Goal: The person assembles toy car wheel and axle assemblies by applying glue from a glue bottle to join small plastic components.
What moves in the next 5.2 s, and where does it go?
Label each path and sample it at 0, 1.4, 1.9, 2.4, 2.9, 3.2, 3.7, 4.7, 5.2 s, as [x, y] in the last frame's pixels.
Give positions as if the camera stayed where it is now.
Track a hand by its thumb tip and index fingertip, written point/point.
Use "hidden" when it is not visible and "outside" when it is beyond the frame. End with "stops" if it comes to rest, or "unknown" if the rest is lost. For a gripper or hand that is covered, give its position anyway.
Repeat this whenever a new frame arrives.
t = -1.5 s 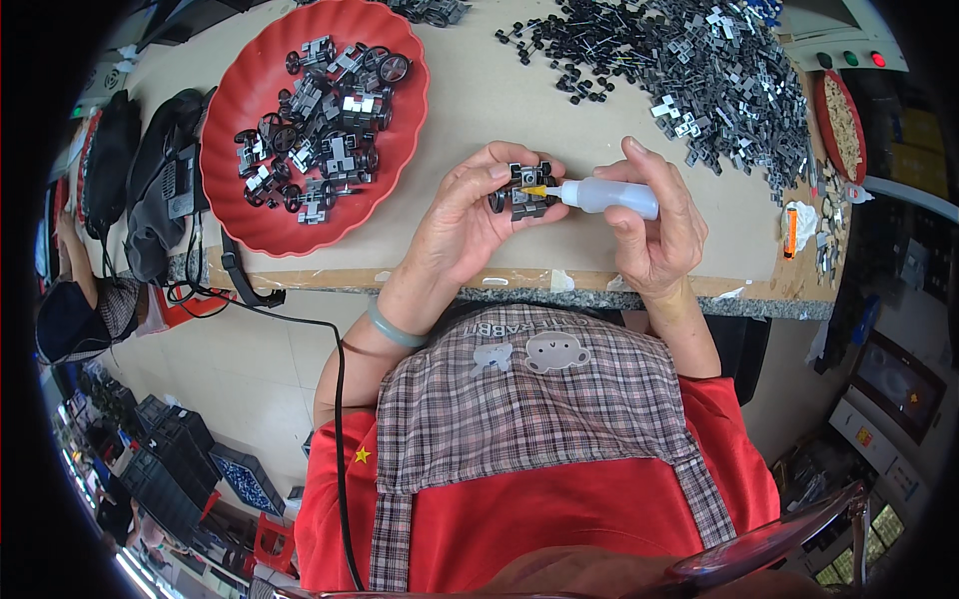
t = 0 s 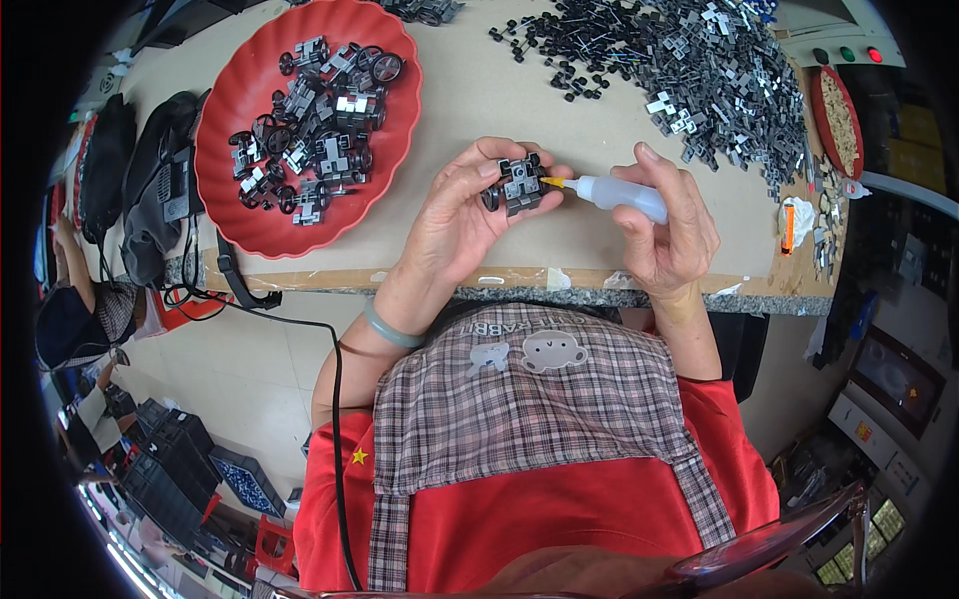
glue bottle with yellow nozzle: [611, 195] [670, 124] [671, 152] [658, 173] [627, 172] [648, 166] [660, 200] [628, 215] [627, 218]
gray toy car chassis with black wheels: [517, 184] [519, 186] [518, 187] [515, 183] [505, 180] [506, 180] [504, 173] [543, 200] [550, 204]
gray T-shaped plastic piece: hidden hidden [627, 156] [606, 165] [601, 168] [600, 179] [600, 200] [576, 200] [574, 201]
dark gray T-shaped plastic piece: hidden hidden [630, 129] [629, 149] [629, 149] [629, 149] [629, 149] hidden hidden
left hand: [492, 161]/[524, 154] [489, 167]/[521, 159] [490, 171]/[520, 155] [487, 160]/[524, 147] [470, 162]/[512, 144] [472, 162]/[511, 140] [471, 157]/[506, 132] [516, 176]/[541, 160] [523, 182]/[542, 176]
right hand: [598, 205]/[641, 144] [667, 124]/[664, 104] [655, 148]/[652, 128] [639, 188]/[635, 164] [619, 170]/[603, 151] [626, 167]/[629, 142] [637, 196]/[641, 175] [581, 221]/[592, 183] [580, 221]/[591, 188]

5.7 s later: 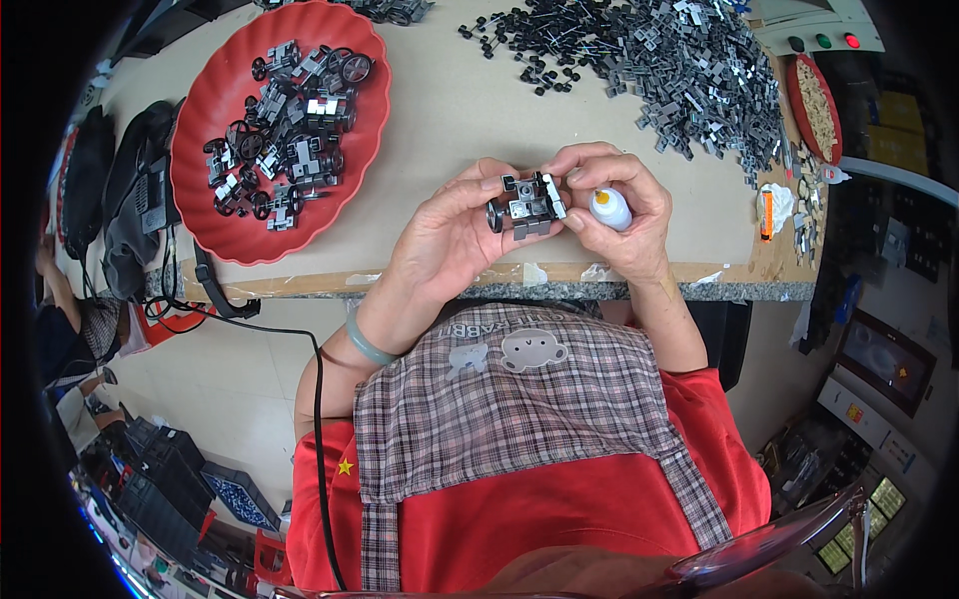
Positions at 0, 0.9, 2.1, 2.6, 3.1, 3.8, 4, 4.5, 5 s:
glue bottle with yellow nozzle: [608, 207] [596, 204] [591, 179] [580, 192] [584, 194] [651, 159] [650, 186] [640, 161] outside
gray toy car chassis with black wheels: [527, 205] [528, 206] [536, 184] [527, 181] [526, 180] [484, 157] [391, 120] [301, 121] hidden
gray T-shaped plastic piece: [553, 196] [544, 194] [559, 186] [548, 189] [548, 188] [510, 162] [418, 118] hidden hidden
left hand: [491, 179]/[508, 183] [512, 179]/[526, 178] [534, 207]/[539, 164] [527, 201]/[529, 175] [524, 199]/[527, 174] [484, 186]/[479, 147] [400, 144]/[376, 107] [284, 135]/[274, 103] [354, 146]/[353, 107]
right hand: [561, 216]/[572, 179] [551, 212]/[557, 182] [553, 206]/[553, 178] [536, 209]/[548, 196] [534, 209]/[547, 198] [606, 166]/[608, 144] [615, 193]/[620, 166] [624, 158]/[620, 139] [416, 18]/outside

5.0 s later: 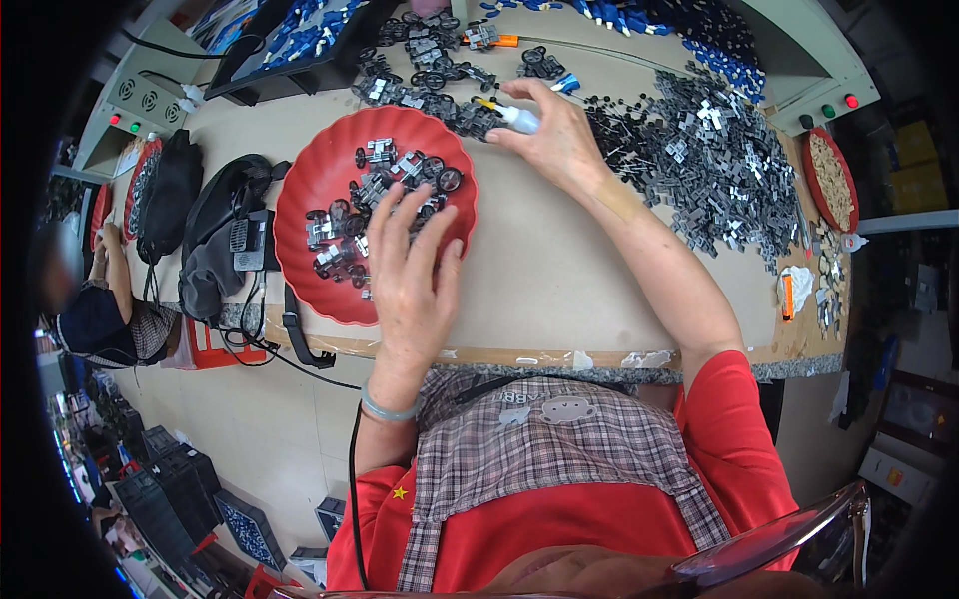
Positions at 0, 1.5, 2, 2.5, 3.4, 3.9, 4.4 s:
glue bottle with yellow nozzle: [517, 118] [595, 246] [630, 235] [605, 279] [602, 286] [639, 205] [639, 212]
gray toy car chassis with black wheels: hidden [559, 247] [585, 218] [570, 251] [546, 275] [555, 294] [564, 306]
gray toy car chassis with black wheels: hidden [536, 239] [532, 259] [510, 253] stops
left hand: [446, 242]/[449, 211] [530, 277]/[537, 271] [526, 286]/[531, 272] [541, 281]/[532, 243] [539, 272]/[544, 262] [549, 284]/[558, 273] [553, 303]/[569, 283]
right hand: [493, 134]/[507, 93] [566, 264]/[571, 245] [597, 249]/[601, 239] [611, 242]/[589, 263] [585, 288]/[576, 283] [622, 205]/[626, 191] [616, 218]/[616, 201]

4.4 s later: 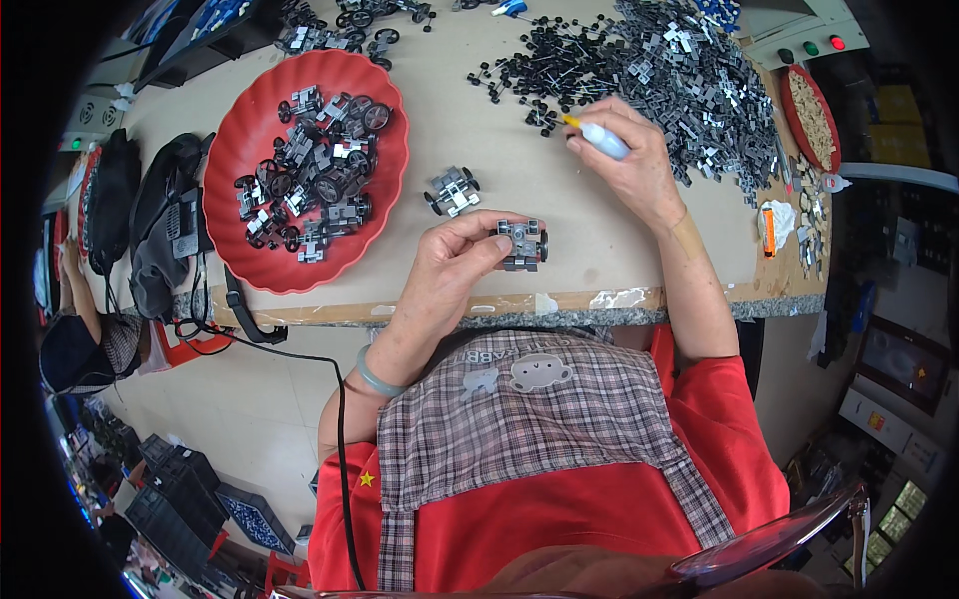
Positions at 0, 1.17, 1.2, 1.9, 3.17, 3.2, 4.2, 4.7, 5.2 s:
glue bottle with yellow nozzle: [601, 138] [568, 281] [569, 279] [592, 239] [595, 274] [595, 275] [586, 269] [597, 260] [591, 254]
gray toy car chassis with black wheels: [520, 246] [532, 262] [532, 262] [525, 243] [543, 275] [543, 276] [521, 256] stops
metal axle with small black wheels: [571, 130] [535, 245] [535, 245] [532, 229] [556, 256] [556, 256] [533, 245] [537, 248] [529, 236]
left hand: [506, 243]/[524, 220] [533, 259]/[536, 237] [533, 259]/[536, 237] [523, 241]/[523, 219] [535, 257]/[541, 247] [535, 257]/[542, 248] [529, 256]/[535, 230] [527, 258]/[536, 236] [522, 253]/[523, 232]
right hand: [574, 145]/[574, 126] [575, 263]/[563, 254] [575, 261]/[562, 251] [548, 245]/[553, 221] [546, 261]/[567, 242] [547, 262]/[567, 242] [559, 262]/[554, 240] [541, 259]/[555, 244] [540, 247]/[553, 230]

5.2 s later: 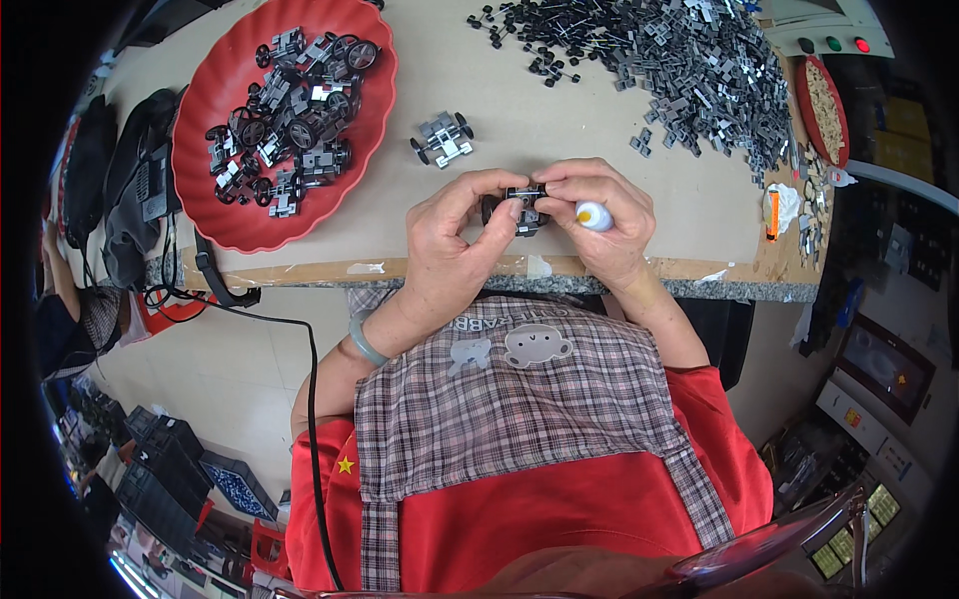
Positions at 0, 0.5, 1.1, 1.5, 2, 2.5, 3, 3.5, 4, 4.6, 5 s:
glue bottle with yellow nozzle: [592, 216] [590, 200] [577, 224] [588, 214] [567, 233] [596, 216] [570, 232] [569, 214] [575, 228] [571, 238] [575, 229]
gray toy car chassis with black wheels: [514, 213] [508, 211] [508, 211] [514, 210] [506, 215] [511, 211] [510, 216] [510, 218] [514, 230] [515, 236] [520, 230]
metal axle with small black wheels: [524, 192] [531, 193] [517, 192] [525, 192] [529, 199] [515, 191] [524, 196] [532, 197] [529, 207] [529, 215] [530, 205]
left hand: [516, 210]/[518, 188] [517, 209]/[521, 184] [513, 212]/[512, 188] [519, 207]/[519, 185] [519, 203]/[516, 189] [511, 203]/[510, 194] [520, 202]/[519, 186] [517, 204]/[514, 193] [518, 210]/[516, 203] [516, 215]/[518, 209] [523, 212]/[522, 199]
right hand: [536, 205]/[552, 187] [537, 199]/[545, 189] [537, 198]/[537, 183] [539, 196]/[547, 171] [533, 204]/[545, 190] [546, 201]/[556, 174] [541, 211]/[547, 195] [533, 212]/[540, 186] [533, 210]/[539, 192] [529, 219]/[533, 201] [533, 210]/[541, 192]

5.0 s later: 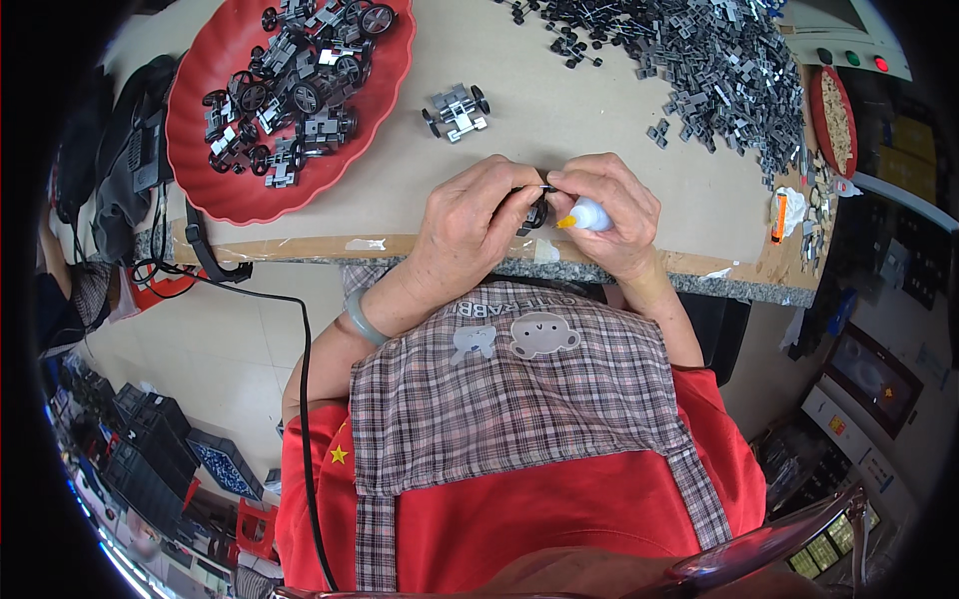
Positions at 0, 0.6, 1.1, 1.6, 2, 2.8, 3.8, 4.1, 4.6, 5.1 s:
glue bottle with yellow nozzle: [587, 216] [596, 195] [576, 216] [597, 192] [588, 204] [586, 202] [594, 187] [608, 200] [599, 219] [582, 202]
gray toy car chassis with black wheels: [530, 213] [535, 198] [524, 200] [533, 191] [527, 205] [525, 194] [537, 191] [542, 183] [531, 214] [531, 209]
left hand: [535, 194]/[534, 181] [526, 189]/[544, 168] [533, 191]/[542, 171] [538, 195]/[546, 168] [533, 191]/[538, 173] [528, 193]/[536, 160] [532, 195]/[541, 166] [546, 200]/[548, 156] [534, 194]/[540, 170] [539, 198]/[534, 169]
right hand: [544, 193]/[555, 175] [552, 197]/[557, 174] [554, 206]/[557, 189] [553, 189]/[563, 170] [544, 199]/[554, 183] [556, 195]/[556, 171] [552, 189]/[554, 165] [563, 190]/[569, 167] [553, 212]/[557, 188] [544, 204]/[550, 184]

